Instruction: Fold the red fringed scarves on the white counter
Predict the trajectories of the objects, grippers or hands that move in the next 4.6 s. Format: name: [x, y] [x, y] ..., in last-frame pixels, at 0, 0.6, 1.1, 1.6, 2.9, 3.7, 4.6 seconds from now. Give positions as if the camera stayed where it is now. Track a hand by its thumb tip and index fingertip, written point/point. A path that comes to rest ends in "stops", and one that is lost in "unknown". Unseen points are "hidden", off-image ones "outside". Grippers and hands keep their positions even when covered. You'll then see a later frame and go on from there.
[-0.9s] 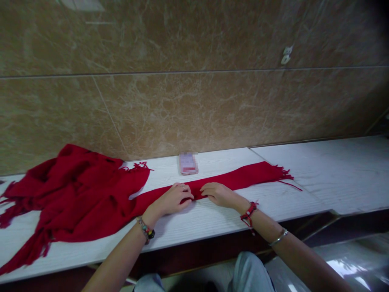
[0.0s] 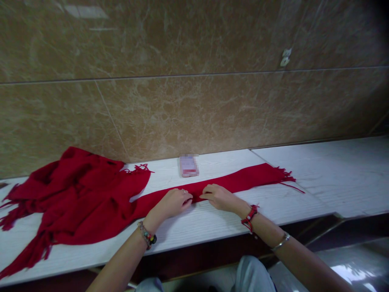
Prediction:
red fringed scarf: [159, 197] [160, 199] [160, 198] [159, 197] [157, 198] [156, 198] [188, 191]
left hand: [192, 202]/[194, 201] [196, 200]/[195, 200] [191, 196]/[190, 197] [187, 196]/[188, 198] [191, 197]/[193, 198] [187, 203]/[193, 196] [185, 198]/[179, 184]
right hand: [208, 198]/[200, 199] [208, 197]/[200, 199] [208, 197]/[200, 198] [208, 197]/[200, 198] [204, 203]/[196, 192] [209, 202]/[201, 190] [246, 177]/[243, 169]

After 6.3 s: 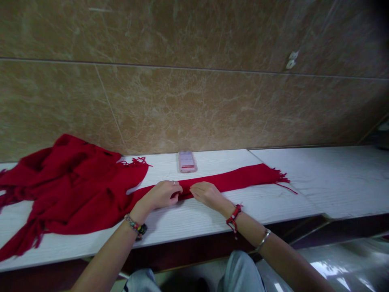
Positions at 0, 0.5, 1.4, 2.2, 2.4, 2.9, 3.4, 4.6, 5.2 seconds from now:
red fringed scarf: [185, 188] [186, 188] [188, 188] [183, 189] [182, 189] [179, 191] [174, 190] [220, 182] [198, 178]
left hand: [177, 195]/[180, 197] [183, 196]/[186, 193] [182, 196]/[180, 182] [182, 198]/[179, 182] [179, 191]/[180, 181] [178, 184]/[180, 181] [187, 182]/[185, 182] unknown
right hand: [192, 193]/[189, 194] [192, 199]/[189, 200] [205, 191]/[205, 177] [197, 200]/[192, 192] [195, 199]/[189, 196] [190, 199]/[191, 200] [194, 196]/[193, 198] [267, 164]/[263, 156] [272, 170]/[264, 163]

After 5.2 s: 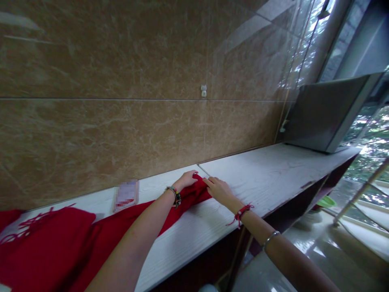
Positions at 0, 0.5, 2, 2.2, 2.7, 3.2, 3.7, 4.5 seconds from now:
red fringed scarf: [134, 219] [129, 223] [124, 231] [124, 230] [120, 228] [119, 227] [122, 231] [124, 234]
left hand: [197, 180]/[199, 172] [184, 215]/[185, 197] [166, 220]/[175, 214] [165, 216]/[172, 210] [151, 215]/[161, 213] [160, 206]/[166, 206] [169, 218]/[174, 207] [179, 210]/[184, 202]
right hand: [209, 187]/[203, 181] [210, 186]/[207, 184] [217, 190]/[212, 187] [212, 190]/[207, 187] [216, 192]/[210, 189] [215, 189]/[209, 186] [213, 193]/[209, 190] [211, 189]/[209, 189]

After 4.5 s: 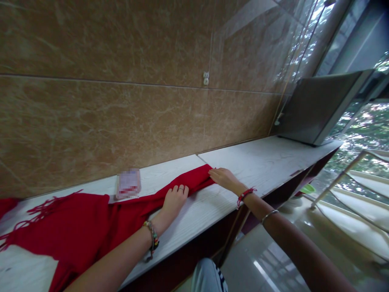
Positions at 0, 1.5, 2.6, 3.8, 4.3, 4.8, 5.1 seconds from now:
red fringed scarf: [131, 217] [131, 216] [132, 215] [139, 225] [107, 223] [123, 219] [119, 221]
right hand: [211, 176]/[210, 177] [217, 181]/[209, 176] [199, 177]/[196, 167] [139, 203]/[133, 201] [148, 192]/[142, 191] [146, 198]/[143, 191] [172, 198]/[164, 189]

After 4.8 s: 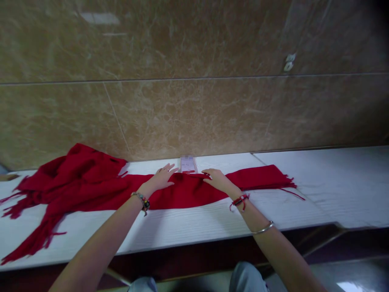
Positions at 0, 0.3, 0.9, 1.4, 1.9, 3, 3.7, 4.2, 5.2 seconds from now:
red fringed scarf: [185, 191] [184, 191] [182, 193] [180, 189] [181, 186] [186, 189] [174, 189] [173, 190] [185, 187]
left hand: [171, 183]/[176, 169] [170, 177]/[172, 177] [156, 182]/[159, 179] [147, 188]/[151, 186] [149, 184]/[154, 179] [176, 192]/[184, 186] [207, 193]/[205, 180] [206, 193]/[204, 181] [237, 186]/[242, 185]
right hand: [205, 180]/[202, 173] [229, 186]/[222, 176] [244, 183]/[236, 180] [243, 183]/[236, 181] [237, 185]/[230, 183] [241, 192]/[233, 186] [236, 181]/[232, 173] [262, 173]/[258, 167] [267, 182]/[259, 179]

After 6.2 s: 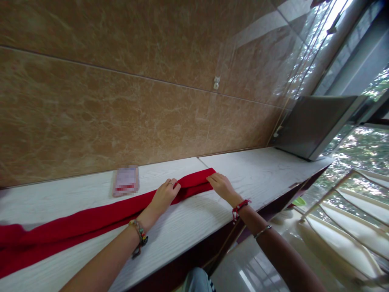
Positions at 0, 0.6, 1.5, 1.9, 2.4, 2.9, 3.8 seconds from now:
left hand: [174, 190]/[178, 190] [175, 202]/[184, 198] [193, 192]/[196, 190] [195, 188]/[194, 189] [195, 188]/[196, 188] [191, 183]/[193, 185] [192, 177]/[192, 174]
right hand: [209, 180]/[207, 182] [212, 186]/[205, 184] [203, 191]/[198, 188] stops

